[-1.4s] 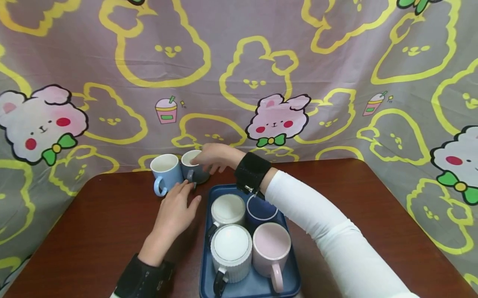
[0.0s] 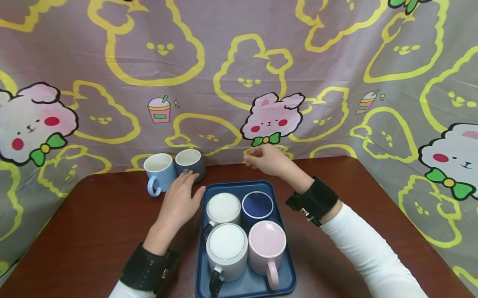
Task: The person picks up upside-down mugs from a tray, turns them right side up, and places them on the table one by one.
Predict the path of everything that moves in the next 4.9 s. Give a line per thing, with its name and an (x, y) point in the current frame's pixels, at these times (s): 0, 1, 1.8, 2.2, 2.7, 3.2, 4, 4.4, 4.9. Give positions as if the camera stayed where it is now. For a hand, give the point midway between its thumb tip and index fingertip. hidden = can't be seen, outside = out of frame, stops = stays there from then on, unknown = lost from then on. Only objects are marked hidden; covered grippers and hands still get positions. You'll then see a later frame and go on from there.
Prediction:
dark blue mug: (257, 209) (257, 209) (257, 209) (257, 209) (258, 208) (258, 208) (259, 201) (260, 195) (258, 184)
left hand: (193, 180) (200, 177) (207, 179) (206, 180) unknown
right hand: (234, 160) (257, 180) (262, 218) (261, 221) (260, 221) (260, 221) (259, 206) (261, 198) (259, 187)

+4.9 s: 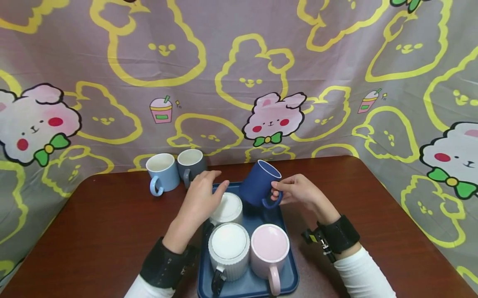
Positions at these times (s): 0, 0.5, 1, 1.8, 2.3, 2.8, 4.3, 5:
dark blue mug: (260, 184) (258, 171) (256, 162) (257, 149) (258, 144) (259, 142) (257, 138) (240, 133)
left hand: (215, 177) (221, 176) (224, 171) (235, 172) (242, 167) (242, 162) (238, 150) (226, 140)
right hand: (261, 187) (259, 178) (258, 171) (259, 160) (260, 156) (258, 157) (252, 158) (264, 165)

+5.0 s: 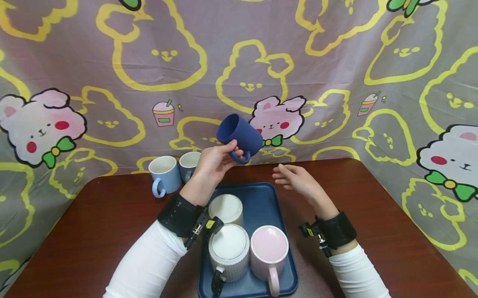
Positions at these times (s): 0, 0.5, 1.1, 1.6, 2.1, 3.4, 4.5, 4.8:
dark blue mug: (240, 136) (233, 139) (225, 147) (222, 152) (219, 155) (218, 163) stops
left hand: (226, 142) (222, 144) (215, 148) (211, 153) (208, 159) (208, 167) stops
right hand: (264, 167) (273, 175) (282, 181) (285, 184) (290, 186) (299, 186) (307, 188) (307, 188)

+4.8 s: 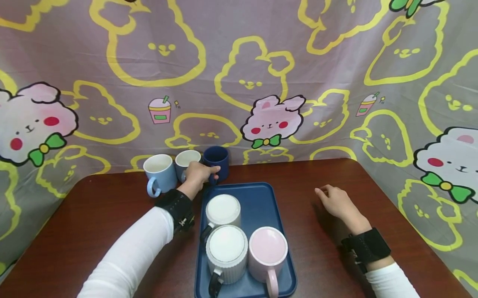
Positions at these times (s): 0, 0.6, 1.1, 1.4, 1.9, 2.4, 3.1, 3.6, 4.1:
left hand: (208, 169) (208, 169) (203, 167) (199, 163) (196, 173) (197, 190) (200, 214) (205, 227) (203, 230)
right hand: (305, 188) (302, 188) (295, 184) (291, 184) (286, 183) (281, 183) (271, 182) (265, 182) (257, 183)

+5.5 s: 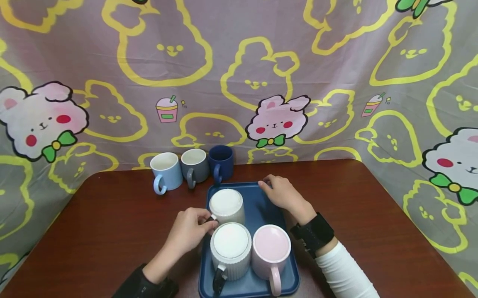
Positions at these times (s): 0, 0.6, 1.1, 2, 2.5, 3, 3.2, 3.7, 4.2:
white ribbed mug with black handle: (227, 208) (232, 200) (233, 187) (234, 161) (234, 152) (239, 147) (241, 145) (244, 141) (245, 136)
left hand: (208, 221) (211, 208) (213, 195) (217, 173) (217, 165) (223, 160) (225, 159) (229, 156) (229, 153)
right hand: (250, 181) (249, 181) (248, 180) (247, 175) (242, 174) (238, 169) (237, 169) (238, 162) (239, 158)

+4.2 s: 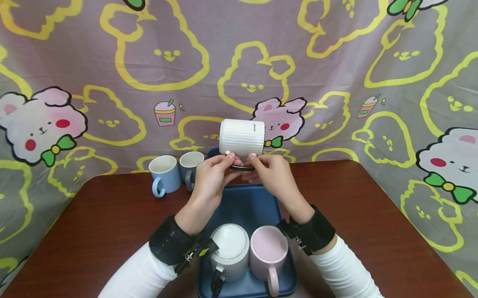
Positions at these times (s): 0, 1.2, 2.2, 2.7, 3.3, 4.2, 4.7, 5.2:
white ribbed mug with black handle: (242, 138) (240, 135) (250, 130) (253, 136) (252, 145) (247, 156) (245, 159) (244, 160)
left hand: (226, 155) (229, 155) (221, 161) (215, 174) (214, 190) unknown
right hand: (236, 160) (242, 153) (250, 145) (250, 147) (245, 152) (238, 159) (236, 161) (234, 163)

